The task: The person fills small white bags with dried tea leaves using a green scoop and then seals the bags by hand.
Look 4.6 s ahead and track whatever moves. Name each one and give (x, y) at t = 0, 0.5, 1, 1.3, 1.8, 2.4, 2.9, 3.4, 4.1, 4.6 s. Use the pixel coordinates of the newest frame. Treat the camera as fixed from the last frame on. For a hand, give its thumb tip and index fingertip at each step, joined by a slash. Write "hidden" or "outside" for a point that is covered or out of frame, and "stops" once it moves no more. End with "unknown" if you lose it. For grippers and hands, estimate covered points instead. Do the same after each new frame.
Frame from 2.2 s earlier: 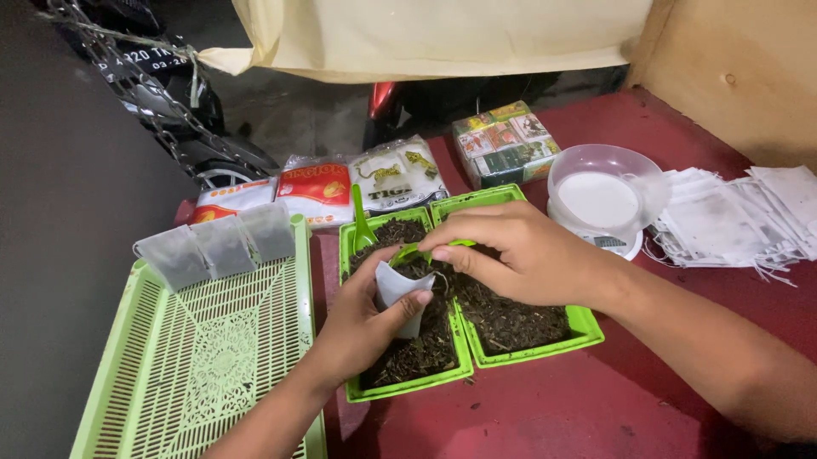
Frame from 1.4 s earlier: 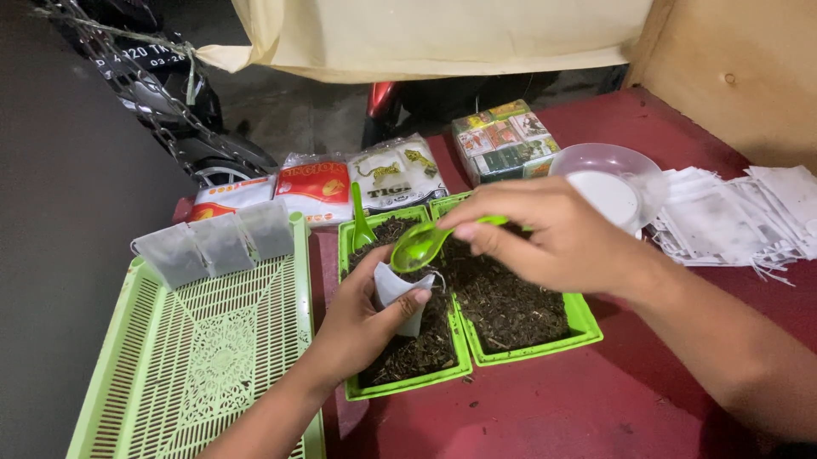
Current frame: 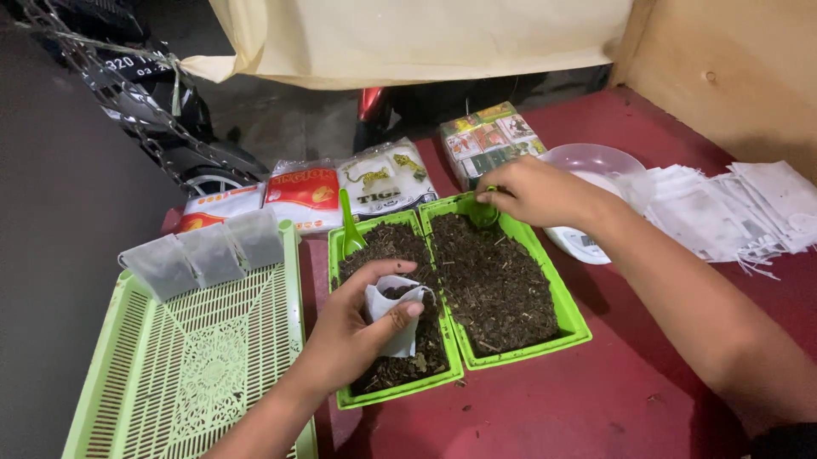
small white drawstring bag: (394, 317) (396, 316) (398, 321) (397, 318) (397, 320) (394, 320) (395, 320) (399, 321) (380, 322) (365, 277)
green plastic scoop: (483, 209) (489, 219) (487, 201) (454, 218) (421, 246) (403, 266) (408, 258) (458, 193) (500, 233) hidden
left hand: (418, 308)/(415, 274) (426, 323)/(417, 274) (429, 325)/(424, 306) (431, 322)/(421, 308) (427, 316)/(412, 308) (424, 313)/(413, 294) (424, 315)/(414, 296) (419, 316)/(418, 304) (367, 310)/(362, 297) (335, 269)/(325, 253)
right hand: (485, 197)/(481, 202) (494, 193)/(488, 206) (496, 161)/(494, 181) (471, 175)/(460, 190) (436, 207)/(426, 226) (427, 274)/(408, 264) (437, 256)/(416, 246) (469, 175)/(464, 180) (519, 208)/(533, 211) (394, 258)/(402, 262)

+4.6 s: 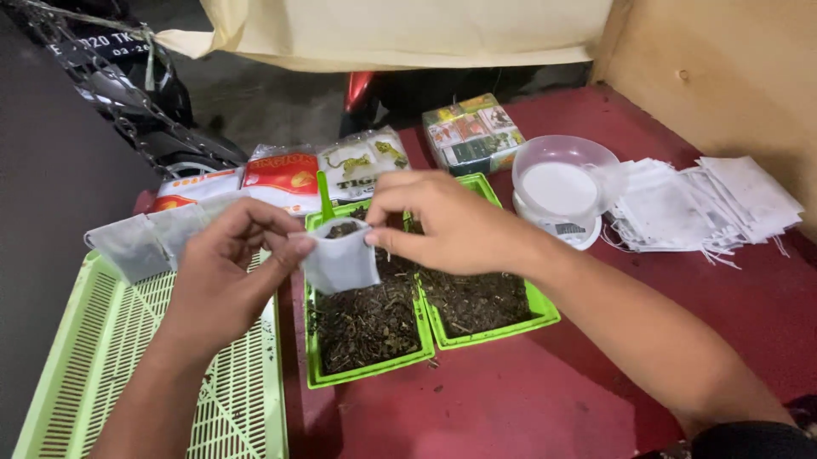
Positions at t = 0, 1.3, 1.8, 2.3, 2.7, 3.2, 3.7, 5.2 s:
small white drawstring bag: (341, 258) (294, 209) (305, 228) (300, 238) (307, 235) (299, 235) (305, 237) (286, 255)
left hand: (310, 249)/(300, 233) (315, 246)/(312, 206) (305, 235)/(307, 202) (289, 221)/(289, 223) (299, 226)/(299, 226) (288, 225)/(290, 229) (296, 229)/(302, 232) (296, 236)/(293, 243)
right hand: (370, 239)/(379, 244) (337, 167)/(321, 145) (316, 195)/(321, 201) (306, 221)/(312, 216) (308, 208)/(317, 211) (303, 215)/(307, 216) (308, 214)/(308, 214) (282, 227)/(279, 222)

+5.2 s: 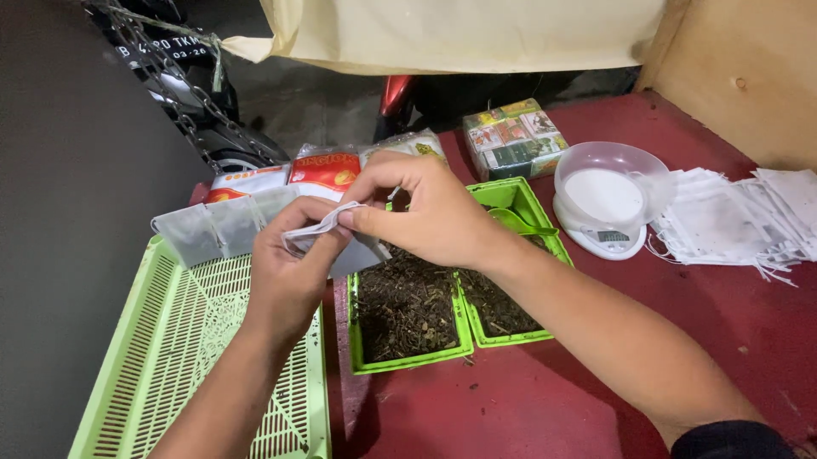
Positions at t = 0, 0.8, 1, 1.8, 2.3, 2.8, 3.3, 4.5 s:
small white drawstring bag: (343, 242) (357, 241) (361, 242) (370, 238) (391, 262) (385, 260) (392, 235) (349, 213)
left hand: (352, 226)/(348, 233) (355, 222)/(355, 222) (358, 221)/(358, 228) (370, 234)/(371, 222) (395, 261)/(407, 247) (401, 260)/(396, 260) (366, 228)/(371, 230) (367, 234)/(356, 231)
right hand: (343, 216)/(341, 211) (351, 201)/(344, 196) (349, 203)/(344, 198) (355, 206)/(357, 202) (394, 227)/(388, 231) (375, 230)/(394, 235) (393, 214)/(399, 219) (366, 209)/(362, 193)

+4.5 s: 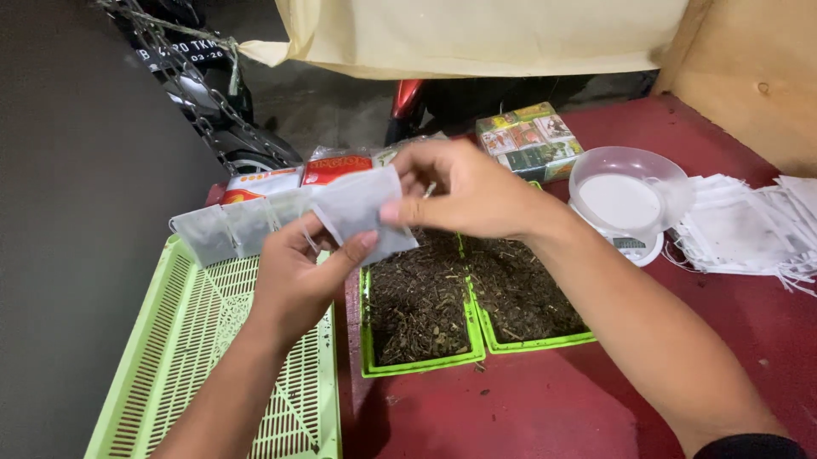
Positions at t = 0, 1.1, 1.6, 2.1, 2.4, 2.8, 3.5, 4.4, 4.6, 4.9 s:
small white drawstring bag: (364, 215) (355, 189) (358, 183) (368, 187) (380, 197) (377, 210) (386, 266) (416, 229) (419, 227) (411, 233)
left hand: (381, 237)/(370, 234) (380, 230)/(376, 215) (372, 223)/(367, 215) (379, 225)/(368, 227) (377, 234)/(356, 237) (325, 204)/(340, 211) (357, 220)/(371, 221) (291, 198)/(312, 202) (316, 200)/(337, 209) (398, 261)/(388, 219)
right hand: (381, 212)/(377, 196) (381, 233)/(386, 220) (380, 229)/(382, 215) (384, 216)/(379, 201) (388, 197)/(389, 194) (386, 209)/(390, 205) (364, 249)/(367, 238) (380, 211)/(383, 204) (383, 203)/(386, 199) (372, 217)/(376, 211)

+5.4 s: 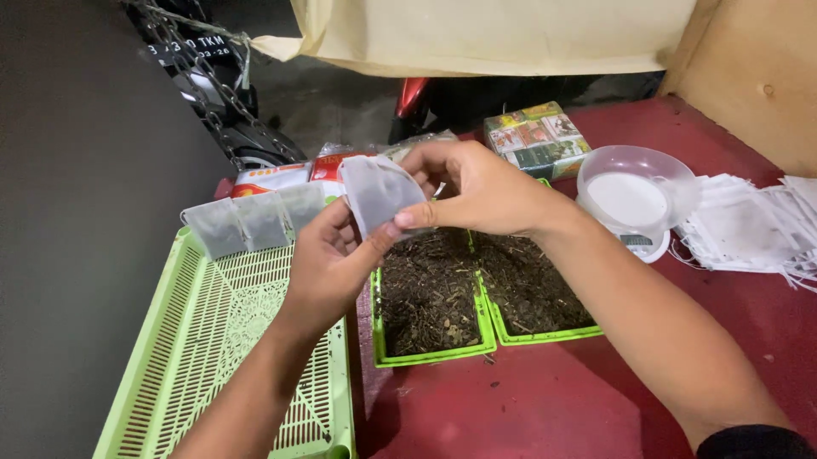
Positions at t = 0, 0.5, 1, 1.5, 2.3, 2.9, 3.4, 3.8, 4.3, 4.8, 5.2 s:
small white drawstring bag: (383, 198) (386, 190) (396, 197) (462, 230) (644, 142) (626, 157) (634, 157) stops
left hand: (403, 223)/(391, 197) (398, 222)/(392, 213) (401, 226)/(389, 214) (446, 249)/(445, 237) (631, 155)/(623, 146) (612, 150)/(605, 153) (615, 154)/(612, 145) (631, 241)/(627, 234) (641, 279)/(629, 277) (635, 276)/(618, 277) (629, 271)/(615, 275)
right hand: (392, 221)/(390, 186) (397, 207)/(402, 194) (415, 208)/(413, 198) (501, 220)/(493, 217) (670, 140)/(664, 138) (658, 156)/(647, 156) (678, 150)/(672, 145) (681, 211)/(681, 212) (674, 274)/(671, 279) (715, 271)/(715, 276) (720, 266)/(721, 273)

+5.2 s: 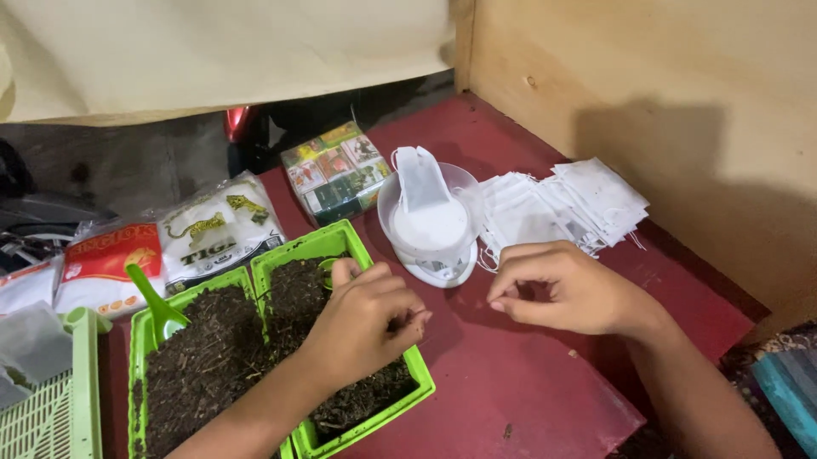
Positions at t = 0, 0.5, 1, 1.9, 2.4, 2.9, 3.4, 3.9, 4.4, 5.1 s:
small white drawstring bag: (421, 180) (421, 180) (421, 180) (427, 184) (406, 172) (310, 251) (52, 376) outside outside (24, 370)
left hand: (427, 321)/(414, 330) (426, 324)/(409, 333) (416, 281)/(412, 282) (408, 164)/(400, 155) (398, 156)/(393, 154) (272, 243)/(259, 238) outside outside outside outside
right hand: (495, 304)/(496, 311) (489, 296)/(492, 302) (465, 240)/(465, 242) (431, 163)/(432, 157) (428, 161)/(428, 156) (334, 205)/(329, 207) (114, 300)/(94, 306) outside outside/(31, 334) (34, 323)/(59, 318)

